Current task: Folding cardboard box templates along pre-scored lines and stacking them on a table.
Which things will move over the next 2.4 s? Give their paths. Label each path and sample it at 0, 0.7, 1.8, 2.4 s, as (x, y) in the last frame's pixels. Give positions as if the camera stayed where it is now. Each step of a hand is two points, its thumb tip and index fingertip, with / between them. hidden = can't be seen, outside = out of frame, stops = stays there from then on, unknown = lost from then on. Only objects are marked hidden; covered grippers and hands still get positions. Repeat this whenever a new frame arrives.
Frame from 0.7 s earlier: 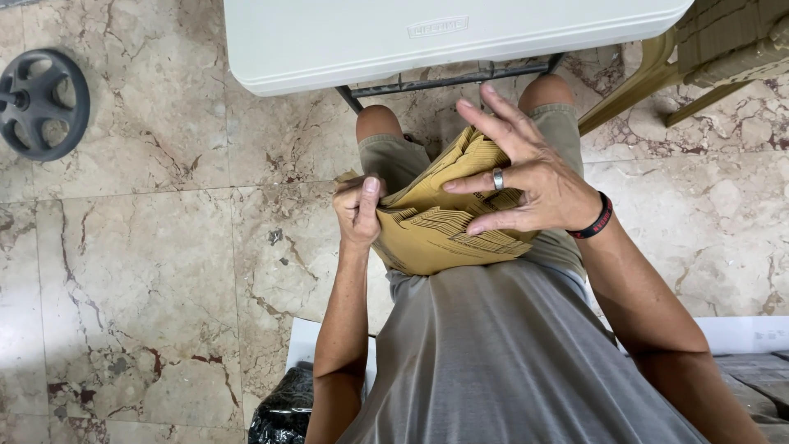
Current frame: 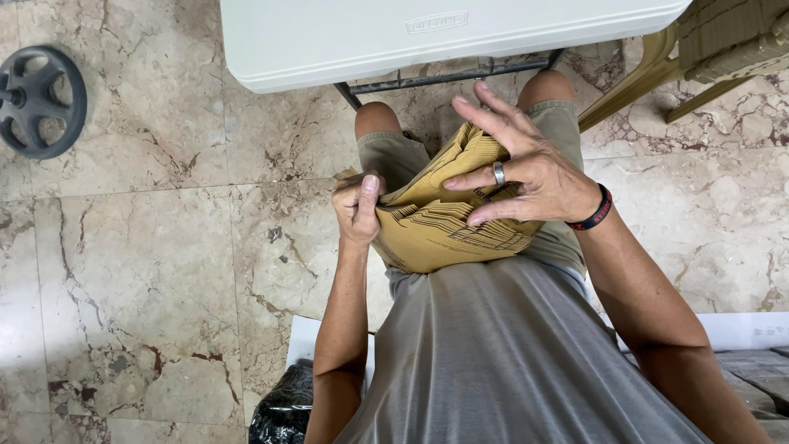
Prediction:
left hand: (373, 179)/(374, 210) (372, 178)/(373, 209) (375, 179)/(370, 210) (390, 162)/(393, 185)
right hand: (469, 222)/(450, 185) (463, 195)/(452, 169) (458, 217)/(440, 184) (470, 175)/(460, 167)

